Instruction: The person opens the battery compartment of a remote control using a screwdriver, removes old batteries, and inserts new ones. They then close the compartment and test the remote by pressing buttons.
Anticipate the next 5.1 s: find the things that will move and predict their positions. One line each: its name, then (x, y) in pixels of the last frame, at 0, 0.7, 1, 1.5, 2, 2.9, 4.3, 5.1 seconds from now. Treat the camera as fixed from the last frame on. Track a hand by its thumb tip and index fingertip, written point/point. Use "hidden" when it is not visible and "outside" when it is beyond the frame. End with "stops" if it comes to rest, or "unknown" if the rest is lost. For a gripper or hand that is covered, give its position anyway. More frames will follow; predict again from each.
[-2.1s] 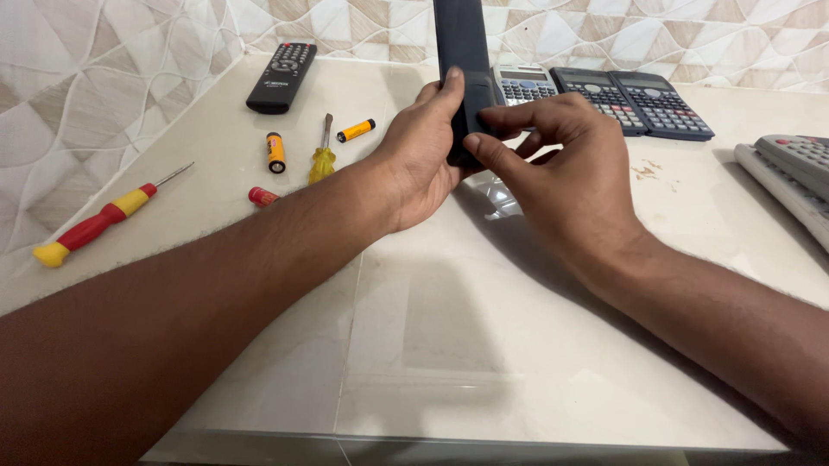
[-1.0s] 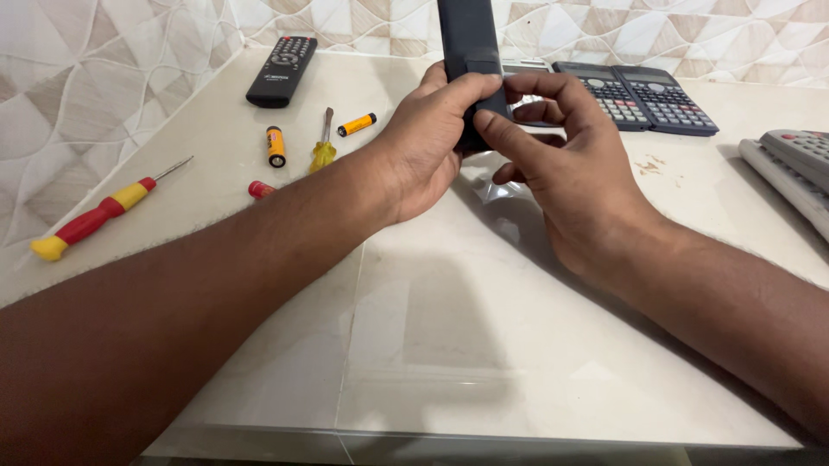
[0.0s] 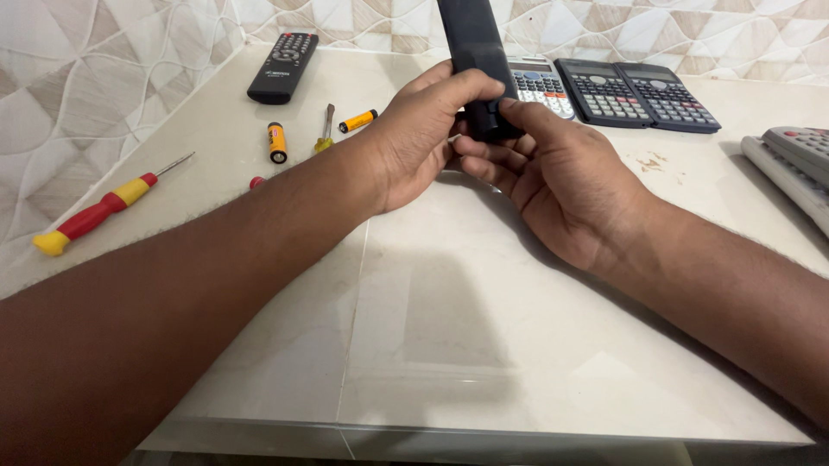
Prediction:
long black remote with coloured buttons: (477, 52) (480, 37) (473, 73) (465, 87) (532, 126) (622, 108) outside outside
thin red and black battery: hidden hidden hidden hidden hidden (357, 175) (357, 175) (497, 169)
left hand: (493, 84)/(500, 90) (489, 68)/(486, 71) (450, 58)/(417, 36) (448, 85)/(398, 31) (501, 102)/(463, 70) (555, 70)/(526, 69) (578, 128)/(550, 109) (490, 105)/(474, 105)
right hand: (511, 104)/(479, 122) (518, 90)/(528, 91) (498, 155)/(539, 88) (481, 175)/(530, 115) (537, 203)/(593, 159) (643, 173)/(707, 125) (658, 152)/(678, 139) (489, 178)/(485, 178)

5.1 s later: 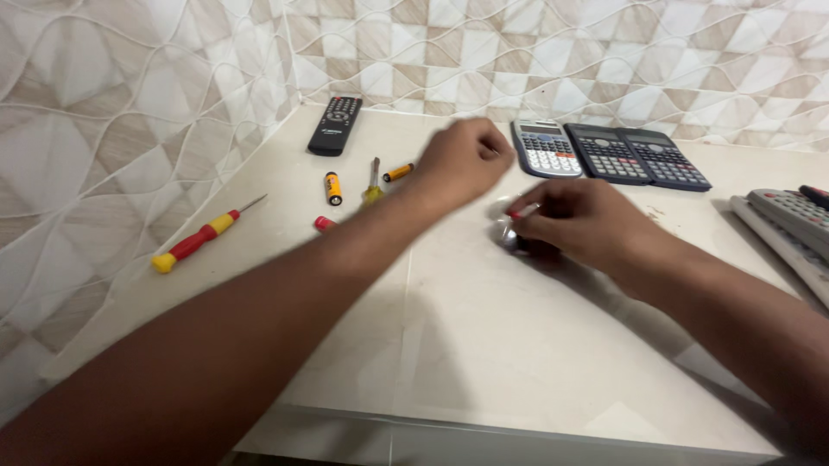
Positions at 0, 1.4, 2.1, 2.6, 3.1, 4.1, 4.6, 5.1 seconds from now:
short black remote with yellow sticker: (335, 124) (335, 124) (335, 124) (335, 124) (345, 107) (531, 83) (542, 192) (529, 227)
thick orange battery: (333, 188) (349, 174) (319, 175) (323, 168) stops
thick red and black battery: (326, 225) (326, 225) (350, 177) (326, 190) stops
thin red and black battery: (521, 212) hidden hidden (400, 170) stops
left hand: (515, 155)/(500, 154) (364, 163)/(332, 164) (324, 168)/(292, 155) (332, 121)/(295, 114) (344, 138)/(314, 114) (508, 108)/(519, 133) (519, 154)/(486, 142) (528, 205)/(502, 163)
right hand: (514, 222)/(510, 221) (385, 167)/(397, 173) (355, 186)/(379, 182) (409, 126)/(425, 150) (429, 140)/(435, 160) (569, 65)/(522, 97) (559, 168)/(546, 191) (529, 203)/(555, 220)

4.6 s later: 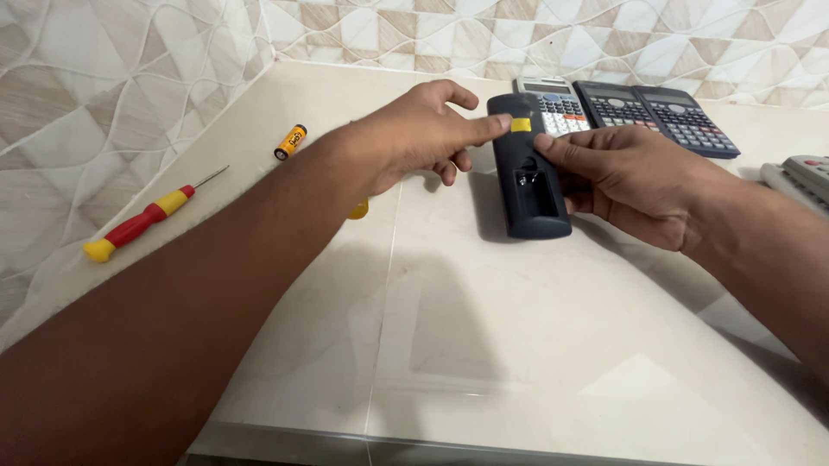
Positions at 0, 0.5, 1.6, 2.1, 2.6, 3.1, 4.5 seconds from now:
short black remote with yellow sticker: (527, 166) (514, 204) stops
screwdriver with translucent yellow handle: (359, 208) (359, 208) (359, 208) (359, 208) (359, 208) (359, 208) (529, 32)
thin orange battery: (375, 134) (375, 134) (380, 132) (468, 87) (459, 113) (372, 125) hidden
left hand: (503, 125)/(469, 114) (514, 181)/(486, 137) (378, 136)/(360, 134) (459, 92)/(464, 79) (454, 133)/(449, 116) (370, 133)/(351, 116) outside/(387, 13)
right hand: (546, 140)/(532, 166) (514, 179)/(542, 196) (546, 121)/(547, 159) (528, 154)/(530, 144) (532, 147)/(535, 144) (528, 152)/(527, 158) outside/(597, 7)

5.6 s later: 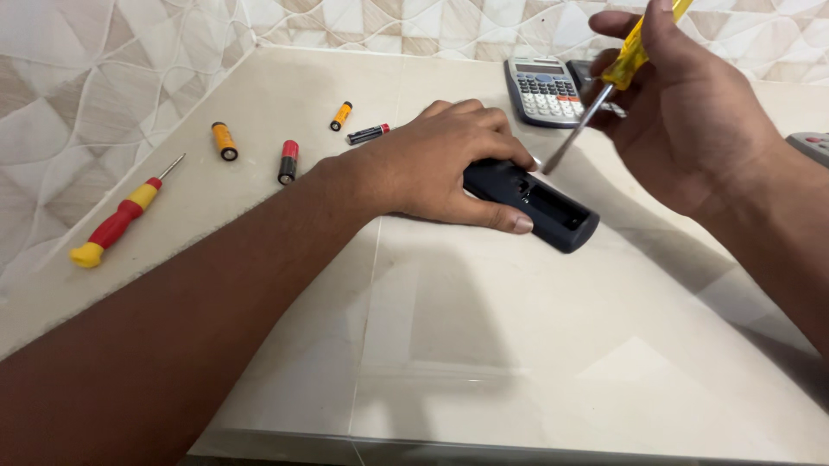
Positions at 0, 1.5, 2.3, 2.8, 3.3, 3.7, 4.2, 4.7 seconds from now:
short black remote with yellow sticker: (521, 194) (498, 130) (483, 163) stops
screwdriver with translucent yellow handle: (619, 73) (658, 51) (605, 83) (559, 113) (574, 160) (581, 172) stops
left hand: (523, 242)/(522, 170) (514, 182)/(515, 104) (501, 236)/(501, 158) (488, 235)/(489, 125) (484, 234)/(486, 124) (489, 237)/(490, 124) (495, 233)/(489, 121) (497, 233)/(491, 119)
right hand: outside/(595, 32) outside/(677, 40) (630, 63)/(602, 58) (542, 132)/(542, 111) (578, 163)/(569, 140) (582, 171)/(560, 162) stops

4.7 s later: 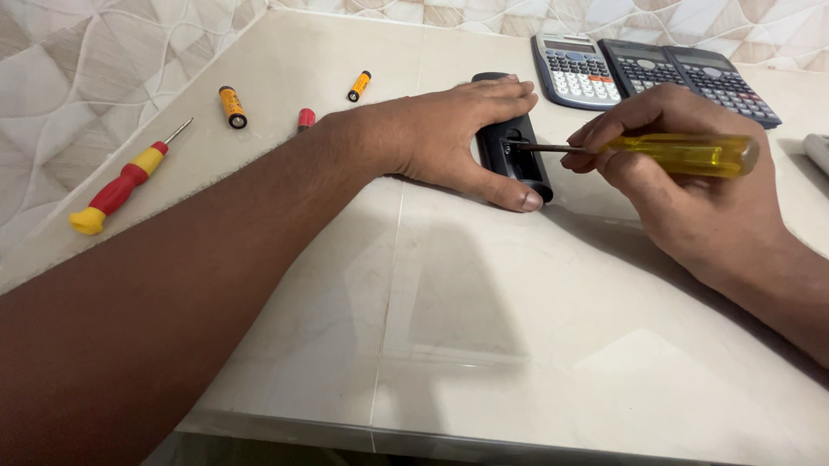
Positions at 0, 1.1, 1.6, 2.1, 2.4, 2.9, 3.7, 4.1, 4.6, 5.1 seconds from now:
screwdriver with translucent yellow handle: (637, 153) (607, 182) (583, 199) (602, 172) (603, 169) (595, 176) (598, 167) (598, 185) stops
right hand: (617, 155)/(597, 147) (577, 207)/(565, 169) (567, 230)/(553, 178) (582, 192)/(617, 141) (582, 195)/(602, 142) (581, 203)/(581, 160) (582, 191)/(595, 146) (592, 209)/(580, 165) (603, 214)/(577, 170) (607, 216)/(569, 174)

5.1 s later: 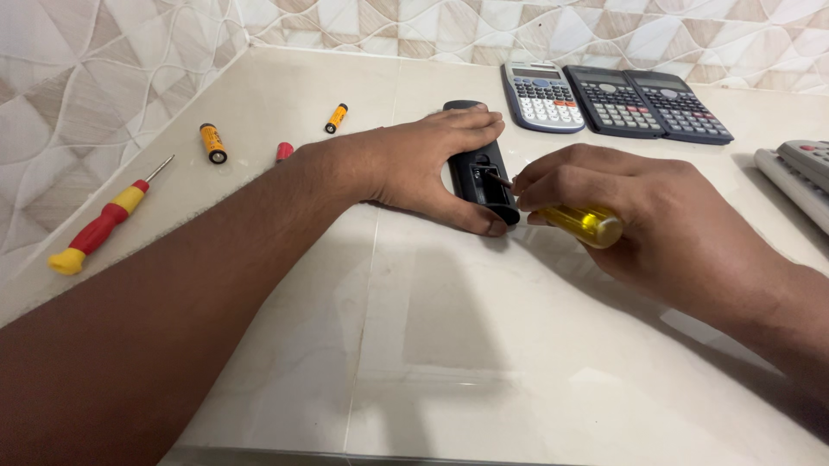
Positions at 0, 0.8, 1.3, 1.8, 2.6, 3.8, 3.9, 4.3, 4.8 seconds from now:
short black remote with yellow sticker: (479, 163) (478, 163) (476, 163) (476, 164) (477, 164) (482, 167) (486, 166) (487, 166) (559, 92)
screwdriver with translucent yellow handle: (553, 211) (554, 196) (551, 221) (548, 235) (558, 192) (668, 91) (656, 110) (589, 173) (745, 84)
left hand: (486, 242)/(487, 124) (489, 242)/(486, 122) (488, 243)/(487, 122) (488, 242)/(484, 125) (482, 239)/(486, 121) (473, 217)/(513, 156) (483, 217)/(513, 164) (482, 198)/(505, 137) (522, 166)/(519, 86)
right hand: (567, 237)/(528, 200) (548, 218)/(542, 178) (554, 245)/(526, 211) (558, 260)/(522, 231) (552, 220)/(543, 174) (622, 93)/(641, 49) (614, 123)/(612, 84) (534, 230)/(577, 180) (643, 95)/(703, 46)

